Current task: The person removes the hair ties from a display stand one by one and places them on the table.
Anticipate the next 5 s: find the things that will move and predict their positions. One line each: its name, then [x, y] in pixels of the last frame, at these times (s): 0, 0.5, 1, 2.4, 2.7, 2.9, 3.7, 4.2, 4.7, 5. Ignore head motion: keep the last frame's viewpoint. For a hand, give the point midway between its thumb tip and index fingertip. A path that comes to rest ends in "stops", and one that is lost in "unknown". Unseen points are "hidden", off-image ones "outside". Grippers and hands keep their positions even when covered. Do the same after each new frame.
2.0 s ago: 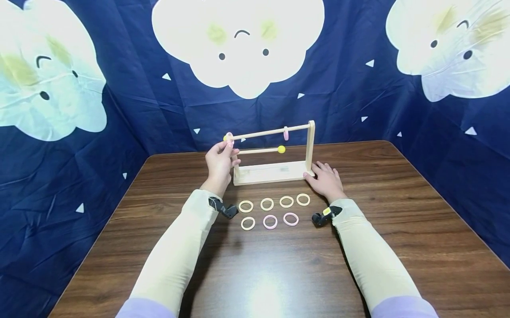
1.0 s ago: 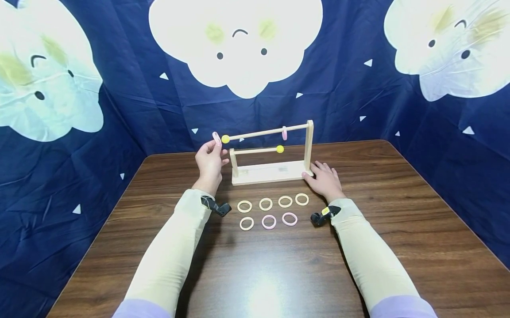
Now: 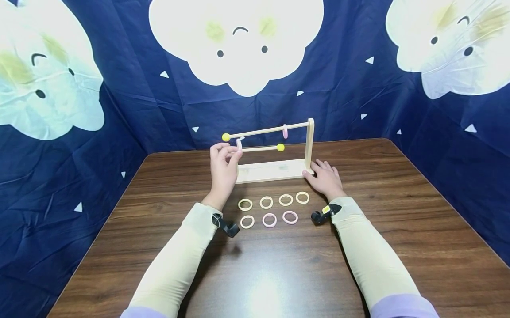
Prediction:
pink hair tie: [239, 145] [264, 160] [290, 182] [311, 214] stops
left hand: [233, 151] [258, 166] [283, 189] [302, 220] [298, 207] [291, 187] [276, 141] [280, 137] [278, 136] [273, 134]

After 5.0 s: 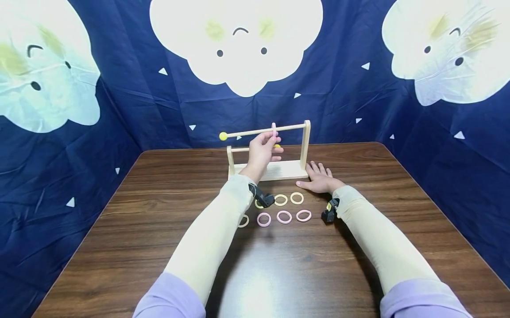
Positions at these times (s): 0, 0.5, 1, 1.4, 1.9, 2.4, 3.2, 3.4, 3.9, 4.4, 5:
pink hair tie: [274, 131] [260, 132] [240, 136] [228, 137] [223, 138] [222, 137] [212, 144] [213, 155] [217, 190] [219, 207] hidden
left hand: [270, 134] [256, 136] [237, 139] [225, 140] [216, 141] [212, 138] [207, 148] [207, 161] [210, 196] [212, 216] unknown

